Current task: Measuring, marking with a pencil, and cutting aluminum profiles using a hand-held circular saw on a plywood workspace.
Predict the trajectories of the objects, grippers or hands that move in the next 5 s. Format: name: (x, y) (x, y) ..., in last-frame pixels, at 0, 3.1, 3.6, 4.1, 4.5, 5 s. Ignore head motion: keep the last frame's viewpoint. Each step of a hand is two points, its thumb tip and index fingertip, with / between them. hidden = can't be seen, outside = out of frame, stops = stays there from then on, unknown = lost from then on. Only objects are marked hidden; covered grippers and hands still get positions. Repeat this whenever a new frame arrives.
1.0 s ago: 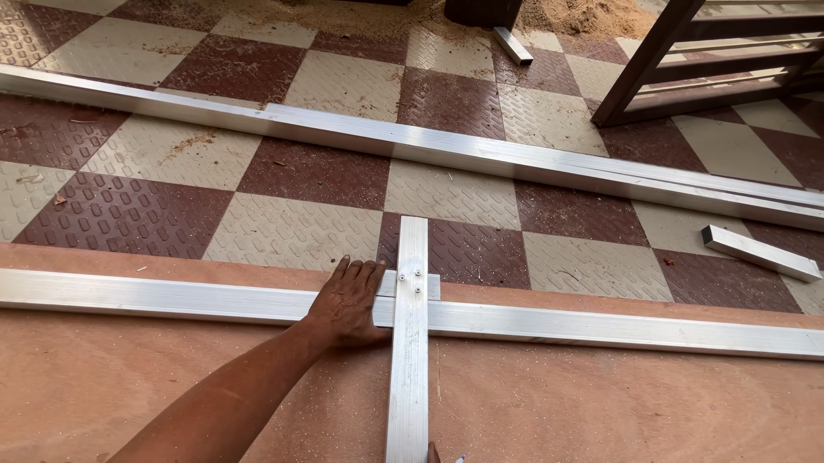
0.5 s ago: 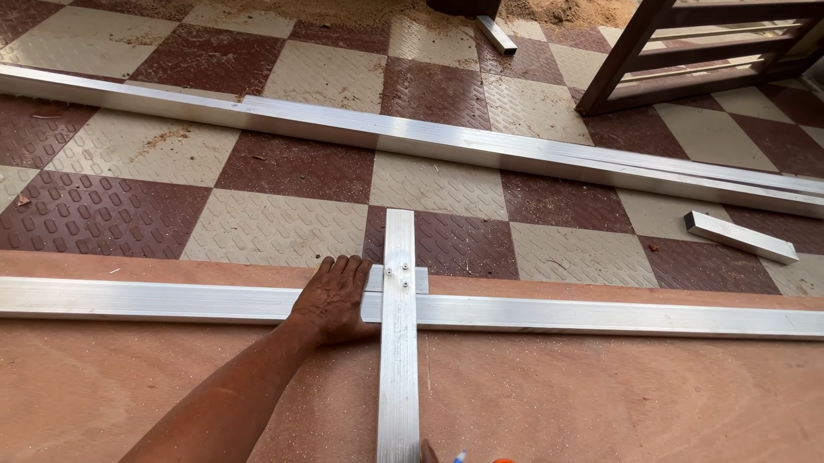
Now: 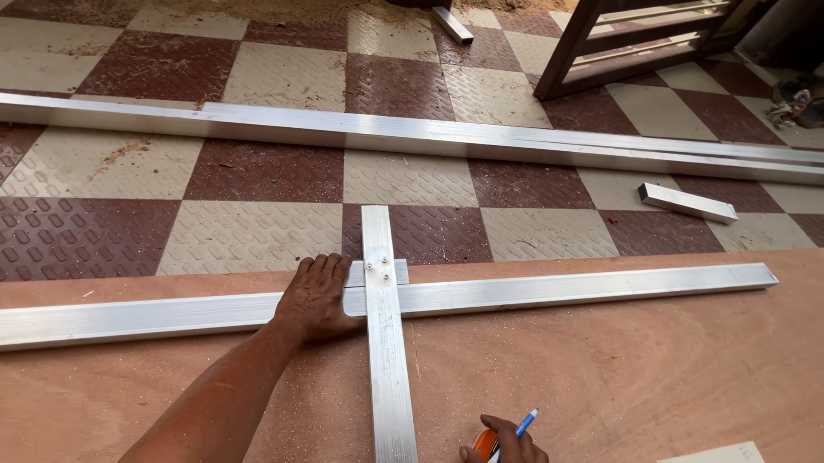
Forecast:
blue hand-held circular saw: hidden hidden hidden (511, 351) (488, 348) (480, 353)
long rectangular aluminum profile: (212, 314) (180, 320) (182, 312) (192, 312) stops
left hand: (371, 327)/(344, 259) (363, 319)/(338, 261) (359, 315)/(340, 255) (358, 325)/(335, 262) (357, 312)/(338, 252) (361, 321)/(336, 256)

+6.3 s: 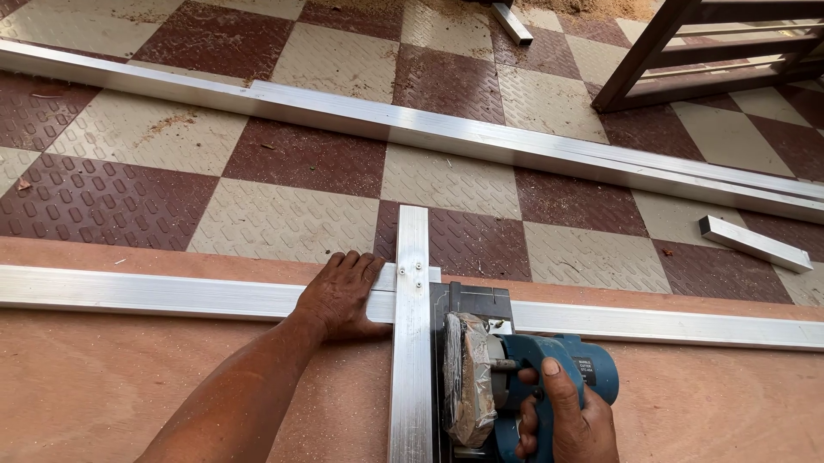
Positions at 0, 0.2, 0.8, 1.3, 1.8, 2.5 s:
blue hand-held circular saw: (518, 379) (517, 376) (515, 368) (510, 355) (499, 324) (542, 261)
right hand: (552, 351)/(528, 383) (550, 345)/(529, 381) (547, 331)/(530, 372) (542, 316)/(523, 349) (535, 286)/(520, 315) (618, 217)/(581, 243)

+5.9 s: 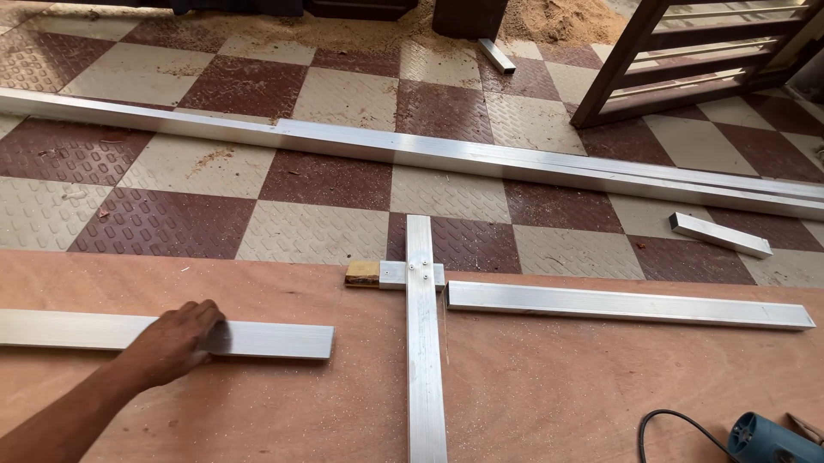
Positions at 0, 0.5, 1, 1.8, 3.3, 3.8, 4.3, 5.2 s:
long rectangular aluminum profile: (142, 333) (285, 373) (344, 387) (356, 373) (328, 368) (331, 361) (320, 359) (223, 354)
left hand: (216, 359)/(226, 319) (379, 394)/(380, 371) (427, 409)/(428, 381) (435, 403)/(428, 371) (441, 416)/(429, 363) (429, 421)/(430, 356) (406, 407)/(412, 346) (323, 367)/(328, 335)

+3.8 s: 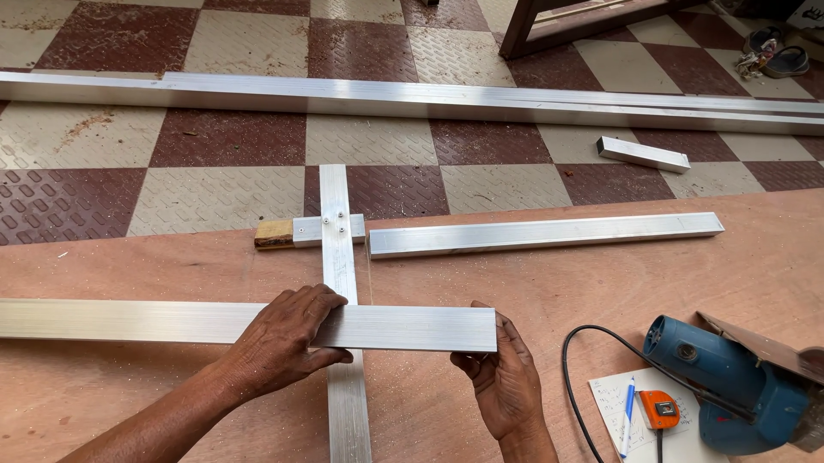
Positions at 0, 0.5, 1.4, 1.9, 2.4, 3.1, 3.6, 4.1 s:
long rectangular aluminum profile: (232, 323) (220, 323) (126, 333) (139, 327) (171, 325) (207, 320) (257, 305) (277, 304)
blue and white pen: (627, 417) (627, 417) (627, 417) (627, 417) (627, 417) (627, 417) (637, 406) (738, 451)
orange tape measure: (658, 409) (658, 409) (658, 409) (658, 409) (658, 409) (658, 409) (653, 398) outside
left hand: (346, 366)/(344, 304) (326, 357)/(327, 297) (245, 332)/(247, 300) (275, 345)/(268, 303) (287, 335)/(275, 304) (295, 337)/(280, 300) (280, 335)/(263, 296) (285, 335)/(278, 292)
right hand: (497, 324)/(477, 312) (507, 324)/(478, 312) (409, 361)/(413, 347) (407, 358)/(408, 353) (418, 353)/(420, 362) (629, 416)/(646, 418) (649, 414)/(651, 402) outside/(722, 454)

